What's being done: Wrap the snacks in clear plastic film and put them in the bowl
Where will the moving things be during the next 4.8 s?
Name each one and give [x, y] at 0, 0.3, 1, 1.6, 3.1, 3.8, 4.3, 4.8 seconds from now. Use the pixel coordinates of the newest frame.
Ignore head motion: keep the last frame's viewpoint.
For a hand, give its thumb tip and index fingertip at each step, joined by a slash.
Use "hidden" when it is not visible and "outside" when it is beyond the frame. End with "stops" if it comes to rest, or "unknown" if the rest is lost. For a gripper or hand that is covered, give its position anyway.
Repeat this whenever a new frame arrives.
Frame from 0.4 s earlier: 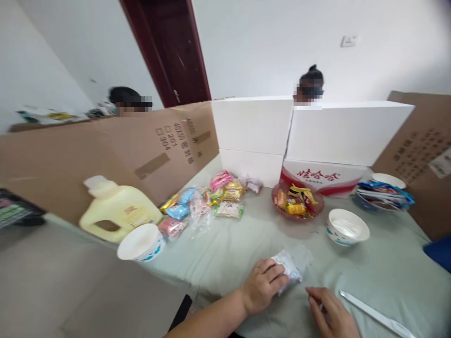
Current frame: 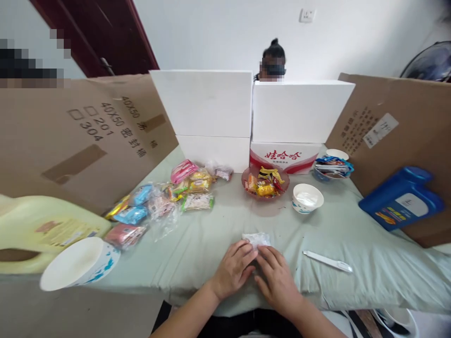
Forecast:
white and brown snack packet: [256, 242] [258, 246] [256, 247] [261, 257] [275, 259] [253, 189] hidden hidden
clear plastic film: [256, 240] [258, 244] [256, 245] [258, 251] [271, 253] [259, 257] [262, 252] [265, 248]
white utility knife: [328, 261] [331, 261] [307, 253] [338, 264] stops
left hand: [249, 265]/[258, 255] [248, 260]/[258, 251] [247, 260]/[249, 246] [235, 243]/[237, 243] [260, 259]/[271, 259] [250, 199]/[247, 186] [259, 171]/[263, 172] [255, 177]/[262, 172]
right hand: [258, 275]/[252, 256] [305, 258]/[301, 250] [303, 251]/[297, 247] [283, 246]/[278, 243] [294, 250]/[285, 247] [283, 264]/[281, 258] unknown

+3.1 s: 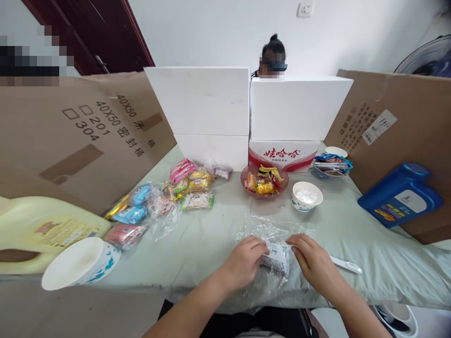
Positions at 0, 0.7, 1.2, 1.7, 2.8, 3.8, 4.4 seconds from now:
white and brown snack packet: [276, 257] [253, 188] hidden hidden [250, 172] stops
clear plastic film: [271, 252] [259, 255] [262, 250] [265, 246] [263, 255] [270, 243] [262, 245]
left hand: [261, 257]/[271, 257] [250, 198]/[247, 185] [259, 169]/[263, 170] [255, 176]/[262, 170] [227, 265]/[227, 274] [247, 234]/[249, 233] [259, 262]/[262, 234]
right hand: [295, 248]/[285, 245] [284, 261]/[281, 256] unknown

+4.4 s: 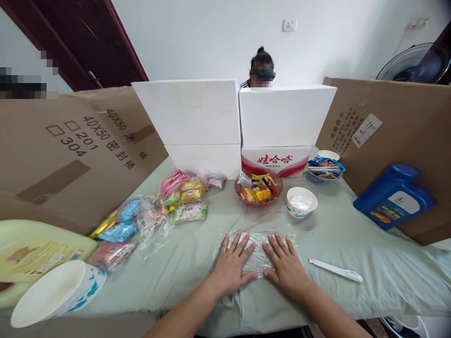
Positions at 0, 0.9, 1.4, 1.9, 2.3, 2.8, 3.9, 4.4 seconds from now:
clear plastic film: [259, 255] [255, 258] [256, 251] [254, 249] [257, 248] [263, 256] [267, 261] [266, 259]
left hand: [256, 275]/[258, 244] [206, 272]/[214, 274] [219, 241]/[223, 238] [222, 238]/[223, 240] [222, 232]/[221, 233] [260, 263]/[263, 250] [261, 275]/[269, 266] [265, 266]/[269, 259]
right hand: [263, 272]/[261, 244] [297, 284]/[290, 278] [291, 247]/[290, 248] [273, 252]/[272, 241] [255, 270]/[255, 241] [284, 318]/[276, 289] [269, 242]/[268, 244] [271, 244]/[270, 238]

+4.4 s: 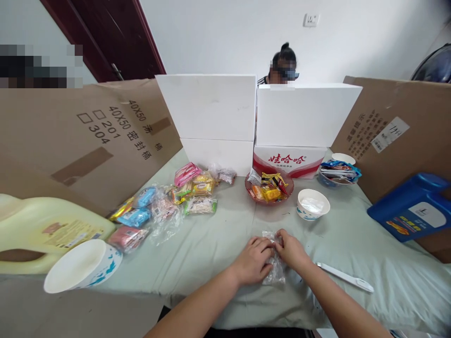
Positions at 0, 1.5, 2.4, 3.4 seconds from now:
left hand: [272, 265]/[276, 259] [268, 260]/[275, 251] [250, 250]/[258, 243] [252, 240]/[254, 238]
right hand: [278, 244]/[277, 238] [277, 243]/[278, 246] [261, 274]/[265, 240] [278, 256]/[269, 251]

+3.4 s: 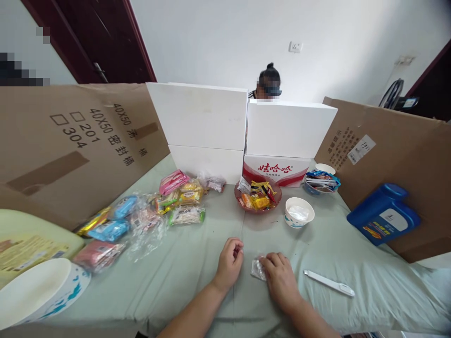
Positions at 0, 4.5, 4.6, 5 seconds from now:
pink snack packet: [146, 222] [146, 262] [159, 259] [257, 263]
clear plastic film: [147, 234] [147, 254] [161, 256] [259, 262]
white utility knife: [330, 283] hidden hidden [316, 279]
left hand: [240, 251]/[243, 249] [155, 250]/[154, 250] [161, 247]/[162, 248] [247, 247]/[248, 245]

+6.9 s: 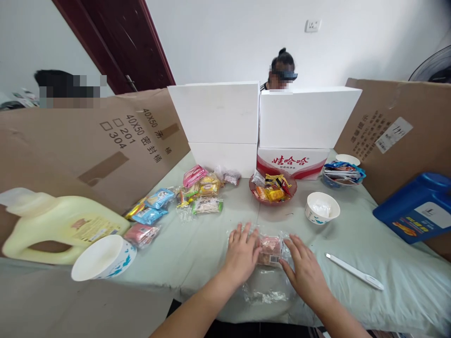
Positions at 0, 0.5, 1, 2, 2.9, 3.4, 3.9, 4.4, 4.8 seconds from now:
pink snack packet: [270, 250] [271, 247] [261, 249] hidden [270, 177] stops
clear plastic film: [267, 269] [265, 268] [251, 262] [257, 246] [261, 269] [267, 263] [264, 262] [269, 254] [264, 261]
left hand: [258, 246]/[261, 236] [272, 257]/[272, 240] [255, 259]/[256, 245] unknown
right hand: [283, 258]/[282, 245] [279, 251]/[281, 234] [270, 263]/[271, 237] [270, 262]/[271, 238] [281, 258]/[285, 238] [276, 244]/[277, 226] [268, 248]/[271, 226] [306, 305]/[295, 271] [310, 296]/[306, 298]

